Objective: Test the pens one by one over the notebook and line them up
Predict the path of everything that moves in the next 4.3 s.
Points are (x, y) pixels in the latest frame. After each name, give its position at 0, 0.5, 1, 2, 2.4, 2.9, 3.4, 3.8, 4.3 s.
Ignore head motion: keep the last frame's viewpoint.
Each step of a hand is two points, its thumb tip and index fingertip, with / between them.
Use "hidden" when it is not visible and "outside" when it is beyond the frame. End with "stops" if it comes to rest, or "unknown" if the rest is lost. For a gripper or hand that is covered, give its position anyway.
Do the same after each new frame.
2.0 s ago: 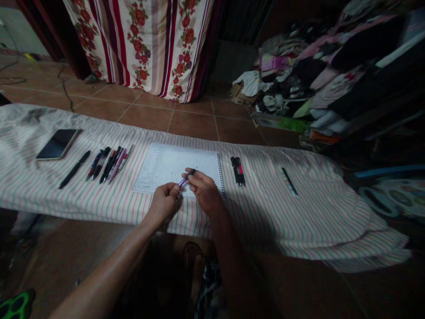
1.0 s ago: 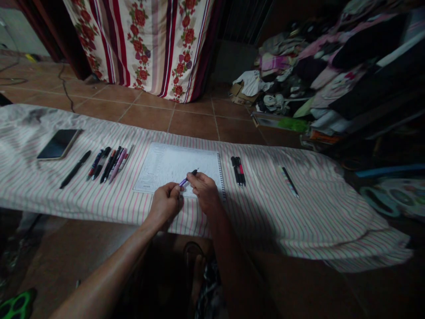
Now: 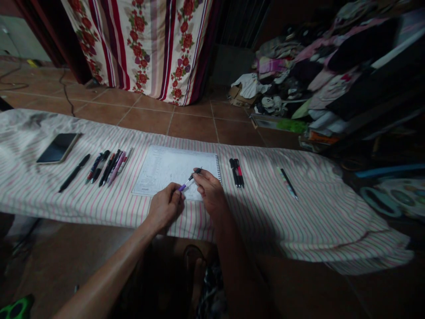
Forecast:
right hand: (194, 175)/(193, 171) (187, 178)/(186, 173) (190, 176)/(189, 172) (195, 175)/(194, 171) (198, 173)/(199, 169) (203, 175)/(209, 172) (203, 173)/(204, 171) (188, 177)/(188, 179) (191, 174)/(191, 177)

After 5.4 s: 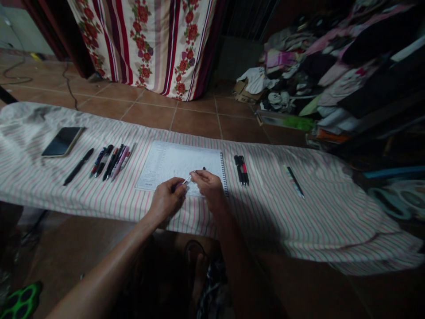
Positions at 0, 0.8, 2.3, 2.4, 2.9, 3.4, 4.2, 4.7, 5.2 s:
purple pen with black grip: (184, 183) (183, 182) (184, 182) (184, 183) (183, 182) (181, 181) (175, 184) stops
left hand: (185, 186)/(185, 183) (183, 184)/(184, 182) (185, 184)/(186, 182) (185, 184)/(185, 183) (184, 184)/(184, 183) (183, 181)/(183, 183) (177, 184)/(176, 178) stops
right hand: (192, 173)/(191, 175) (191, 173)/(190, 175) (192, 172)/(191, 174) (193, 170)/(191, 173) (197, 169)/(194, 171) (208, 172)/(208, 172) (188, 166)/(187, 170) stops

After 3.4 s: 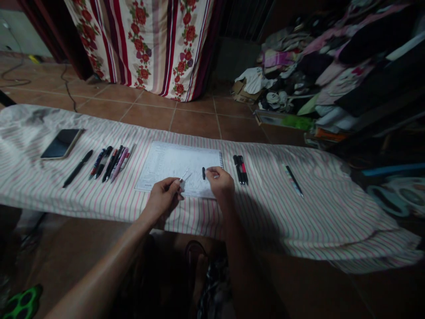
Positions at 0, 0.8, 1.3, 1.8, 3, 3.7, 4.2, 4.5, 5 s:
left hand: (182, 181)/(183, 183) (177, 184)/(176, 178) (178, 186)/(176, 179) (181, 184)/(178, 180) (180, 182)/(178, 182) (182, 185)/(180, 184) stops
right hand: (207, 172)/(207, 172) (187, 167)/(186, 170) (186, 168)/(186, 170) (185, 169)/(184, 171) (204, 169)/(208, 171) (199, 164)/(201, 169) (201, 164)/(202, 167) (197, 165)/(198, 168) (196, 165)/(197, 168)

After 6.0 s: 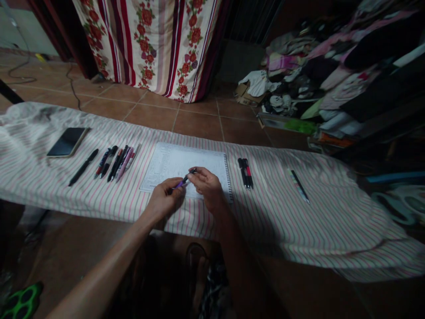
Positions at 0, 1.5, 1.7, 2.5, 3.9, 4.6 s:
left hand: (183, 188)/(186, 182) (186, 190)/(186, 193) (189, 190)/(187, 192) (191, 189)/(189, 190) (185, 189)/(185, 190) (189, 187)/(186, 189)
right hand: (188, 175)/(190, 171) (192, 180)/(189, 173) (189, 179)/(191, 181) unknown

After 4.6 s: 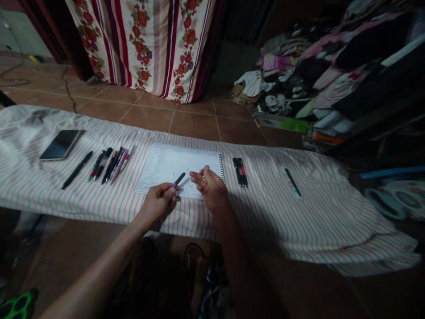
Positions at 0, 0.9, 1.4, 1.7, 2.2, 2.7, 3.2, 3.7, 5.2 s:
purple pen with black grip: (176, 184) (179, 188) (177, 188) (177, 188) (176, 186) (178, 188) (180, 188) (182, 187) (186, 183)
left hand: (182, 188)/(180, 190) (179, 192)/(181, 194) (177, 192)/(179, 193) (177, 192)/(180, 191) (175, 191)/(178, 189) (180, 192)/(181, 192) (182, 192)/(184, 191) (183, 191)/(186, 191) (188, 189)/(191, 189)
right hand: (204, 165)/(200, 173) (195, 173)/(192, 173) (195, 173)/(191, 173) (190, 176)/(187, 175) (184, 174)/(184, 178) (187, 175)/(190, 179) (190, 174)/(189, 174) (192, 174)/(189, 174) (198, 175)/(199, 166)

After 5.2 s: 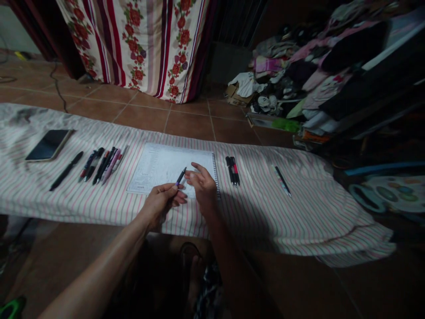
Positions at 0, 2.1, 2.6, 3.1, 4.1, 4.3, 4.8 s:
purple pen with black grip: (179, 182) (178, 144) (178, 147) (196, 140) (229, 166) stops
pink pen: (111, 166) (111, 166) (111, 166) (111, 166) (111, 166) (111, 166) (131, 162)
left hand: (181, 187)/(184, 188) (169, 192)/(172, 181) (168, 192)/(172, 181) (169, 192)/(171, 183) (104, 172)/(105, 172) (103, 173)/(104, 175) (131, 170)/(131, 171)
right hand: (191, 173)/(192, 165) (170, 145)/(169, 154) (170, 146)/(168, 153) (191, 139)/(187, 151) (229, 168)/(230, 168) (193, 175)/(196, 176) (141, 184)/(146, 180)

